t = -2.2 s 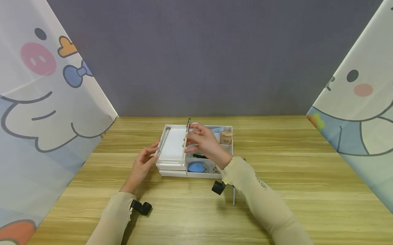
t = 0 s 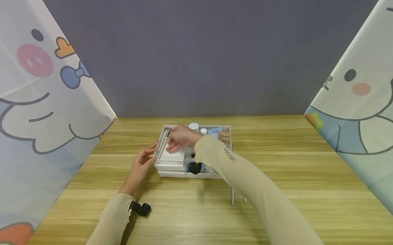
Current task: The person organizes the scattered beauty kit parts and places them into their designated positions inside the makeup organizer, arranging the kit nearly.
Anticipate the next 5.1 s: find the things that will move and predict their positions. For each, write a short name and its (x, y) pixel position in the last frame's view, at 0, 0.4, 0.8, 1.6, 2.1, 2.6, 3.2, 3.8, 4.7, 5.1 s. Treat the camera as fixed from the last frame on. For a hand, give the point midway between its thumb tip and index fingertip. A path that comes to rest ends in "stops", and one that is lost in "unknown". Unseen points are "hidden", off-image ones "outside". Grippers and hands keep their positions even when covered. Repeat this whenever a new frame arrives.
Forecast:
right hand: (164, 140) (165, 136) (165, 134) (176, 136) (193, 141) (210, 149) (235, 159) (248, 169) (252, 181) (253, 183)

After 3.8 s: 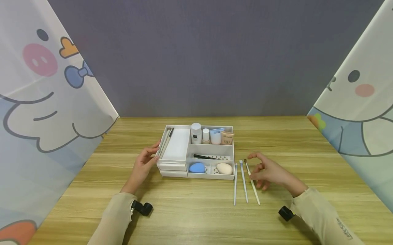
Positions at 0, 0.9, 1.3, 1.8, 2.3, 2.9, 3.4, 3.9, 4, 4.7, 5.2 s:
cream makeup brush with brown bristles: (252, 182) (255, 183) (257, 183) (258, 180) (253, 175) (246, 168) (237, 164) (228, 158) (225, 156) (208, 151) (197, 146)
right hand: (250, 170) (254, 182) (256, 184) (256, 181) (251, 173) (245, 165) (236, 160) (229, 154) (226, 153) (208, 148) (197, 143)

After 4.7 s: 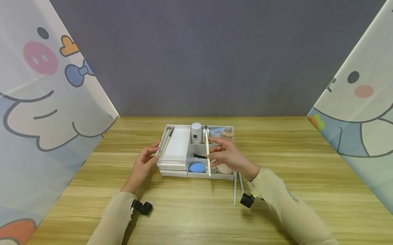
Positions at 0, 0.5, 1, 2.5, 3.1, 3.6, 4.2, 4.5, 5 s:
cream makeup brush with brown bristles: (208, 151) (197, 145) (187, 139) (172, 139) (171, 143) stops
right hand: (208, 148) (197, 142) (186, 137) (169, 142) (169, 140) (171, 139) (189, 143) (200, 147) (216, 156)

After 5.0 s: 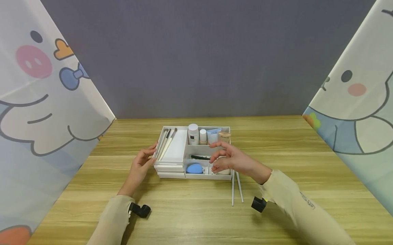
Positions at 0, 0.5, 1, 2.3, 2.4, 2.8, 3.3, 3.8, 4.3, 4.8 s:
light blue makeup brush with wide head: (239, 182) (239, 182) (239, 182) (247, 180) (247, 179) (247, 176) (248, 173) (249, 166) (244, 160) (236, 155)
right hand: (213, 157) (230, 166) (239, 176) (248, 180) (248, 180) (247, 181) (247, 176) (250, 167) (245, 160) (236, 156)

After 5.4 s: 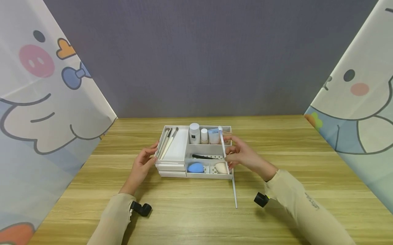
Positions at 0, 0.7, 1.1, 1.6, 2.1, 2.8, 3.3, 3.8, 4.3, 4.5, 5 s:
light blue makeup brush with wide head: (224, 150) (207, 147) (198, 144) (190, 138) (182, 134) (176, 137) (173, 143) stops
right hand: (225, 151) (206, 147) (196, 144) (188, 137) (179, 134) (172, 139) (173, 143) (171, 142) (174, 139) (178, 141) (193, 146)

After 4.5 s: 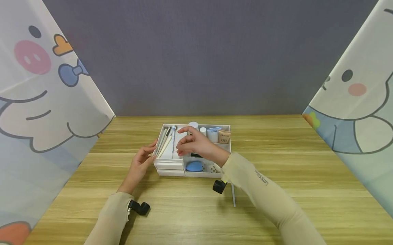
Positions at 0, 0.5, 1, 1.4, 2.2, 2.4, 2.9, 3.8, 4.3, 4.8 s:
slim light blue makeup brush: (233, 186) (233, 186) (233, 186) (233, 186) (233, 186) (232, 186) (233, 183) (247, 180) (248, 178) (249, 175)
right hand: (176, 140) (192, 145) (208, 153) (221, 161) (234, 179) (232, 182) (233, 181) (247, 180) (247, 181) (247, 176)

